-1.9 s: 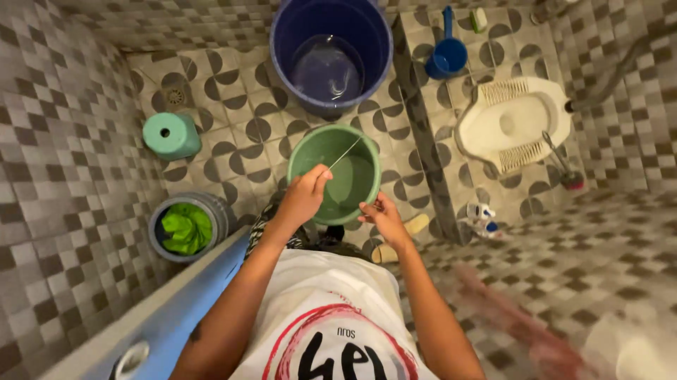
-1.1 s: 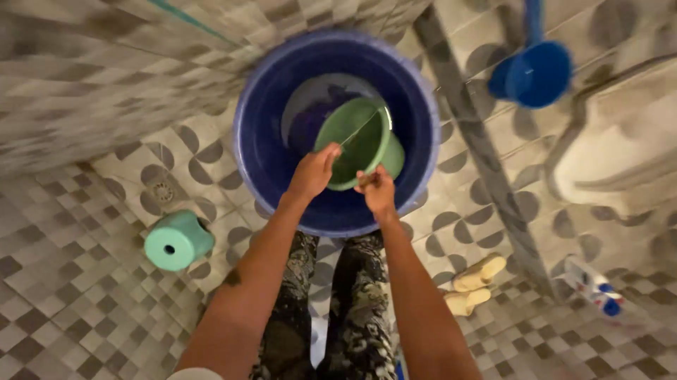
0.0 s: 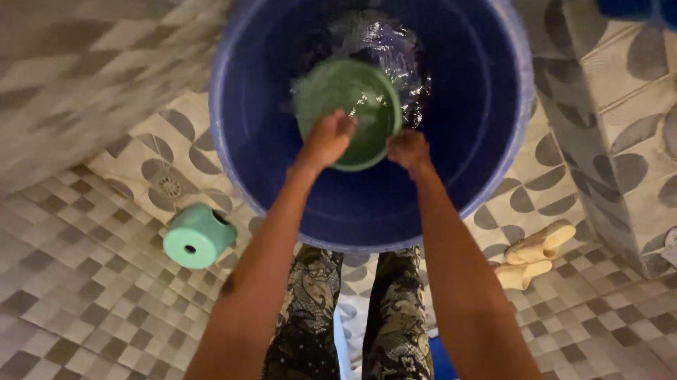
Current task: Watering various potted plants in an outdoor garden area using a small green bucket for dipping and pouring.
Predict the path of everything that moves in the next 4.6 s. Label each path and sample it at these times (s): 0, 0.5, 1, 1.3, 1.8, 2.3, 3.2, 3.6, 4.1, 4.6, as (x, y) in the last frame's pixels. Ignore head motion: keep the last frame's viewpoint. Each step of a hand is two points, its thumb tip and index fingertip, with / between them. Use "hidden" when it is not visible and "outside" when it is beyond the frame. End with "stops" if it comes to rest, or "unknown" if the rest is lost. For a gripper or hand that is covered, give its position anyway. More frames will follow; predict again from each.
small green bucket: (348, 114) (332, 151) (364, 231) (399, 317) outside outside outside outside outside outside
left hand: (351, 116)/(347, 120) (357, 200)/(344, 202) (398, 321)/(375, 308) outside outside outside outside outside outside outside
right hand: (387, 144)/(390, 141) (372, 190)/(372, 192) (396, 262)/(396, 270) (426, 328)/(428, 339) outside outside outside outside outside outside

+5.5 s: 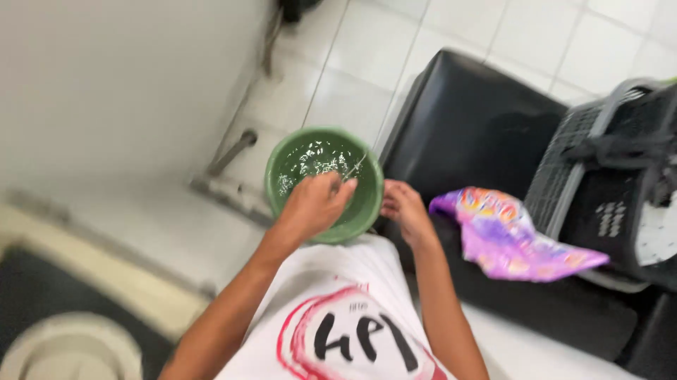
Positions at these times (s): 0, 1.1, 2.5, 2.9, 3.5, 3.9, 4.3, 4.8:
small green bucket: (324, 185) outside outside outside outside outside outside outside
left hand: (353, 186)/(338, 200) outside outside outside outside outside outside outside
right hand: (389, 190)/(382, 189) outside outside outside outside outside outside outside

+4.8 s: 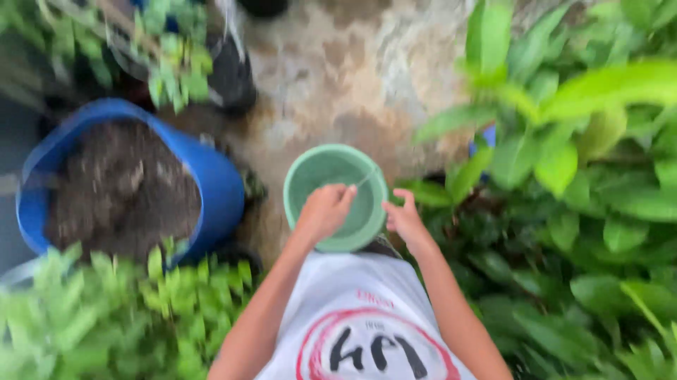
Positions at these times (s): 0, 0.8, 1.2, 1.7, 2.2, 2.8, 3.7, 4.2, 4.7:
small green bucket: (335, 197) outside outside outside outside outside outside outside outside
left hand: (354, 189)/(345, 203) outside outside outside outside outside outside outside outside
right hand: (384, 204)/(395, 193) outside outside outside outside outside outside outside outside

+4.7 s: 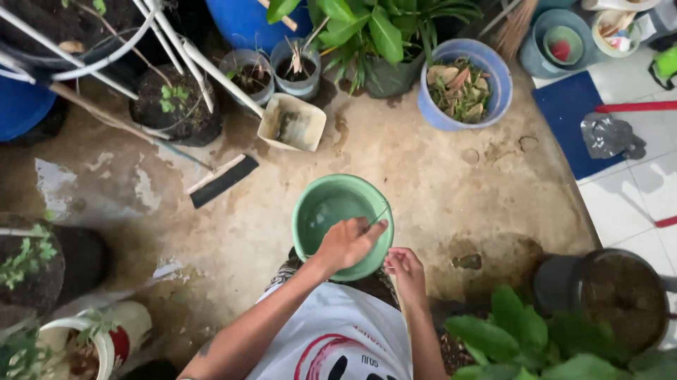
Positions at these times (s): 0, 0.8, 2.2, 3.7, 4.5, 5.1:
small green bucket: (342, 227) (397, 81) outside outside outside outside
left hand: (383, 224)/(364, 243) (436, 29)/(419, 59) outside outside outside outside
right hand: (392, 257)/(392, 252) (425, 118)/(418, 119) outside (398, 38)/(388, 46) (482, 22)/(473, 28) outside

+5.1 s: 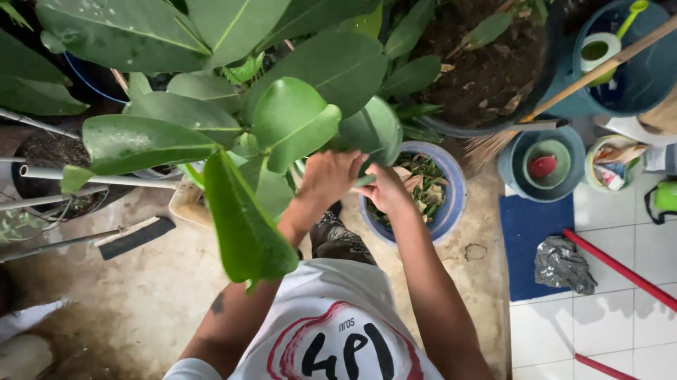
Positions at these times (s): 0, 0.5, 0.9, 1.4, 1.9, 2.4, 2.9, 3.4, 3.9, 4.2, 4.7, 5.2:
small green bucket: (363, 139) (353, 244) (349, 279) (356, 243) (351, 269) (280, 219) (323, 249) (363, 197) (367, 180) (339, 240) (229, 264) (158, 234)
left hand: (365, 162)/(355, 161) (362, 270)/(353, 266) (361, 290)/(352, 286) (369, 265)/(362, 262) (356, 285)/(352, 281) (278, 231)/(281, 226) (325, 268)/(321, 260) (374, 197)/(377, 195) (386, 198)/(377, 197) (346, 251)/(340, 245) (225, 286)/(226, 276) (146, 228)/(148, 224)
right hand: (367, 167)/(362, 165) (368, 273)/(368, 260) (367, 294)/(364, 288) (371, 264)/(368, 255) (371, 283)/(370, 270) (318, 228)/(314, 223) (345, 270)/(345, 263) (378, 212)/(377, 206) (389, 200)/(386, 196) (366, 251)/(364, 246) (268, 283)/(271, 273) (201, 224)/(204, 218)

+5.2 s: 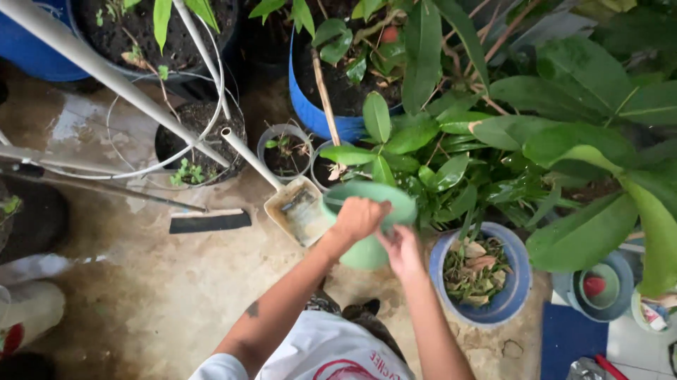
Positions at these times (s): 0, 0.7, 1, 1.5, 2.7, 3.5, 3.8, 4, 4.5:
small green bucket: (367, 222) (397, 178) (388, 253) (394, 167) (384, 190) (388, 359) outside outside outside
left hand: (388, 212)/(384, 210) (408, 215)/(403, 208) (401, 257)/(395, 253) (406, 171)/(399, 171) (391, 181)/(387, 181) outside outside outside outside
right hand: (396, 226)/(396, 222) (423, 213)/(425, 205) (413, 261)/(415, 257) (420, 169)/(424, 170) (406, 179)/(411, 180) outside outside outside outside

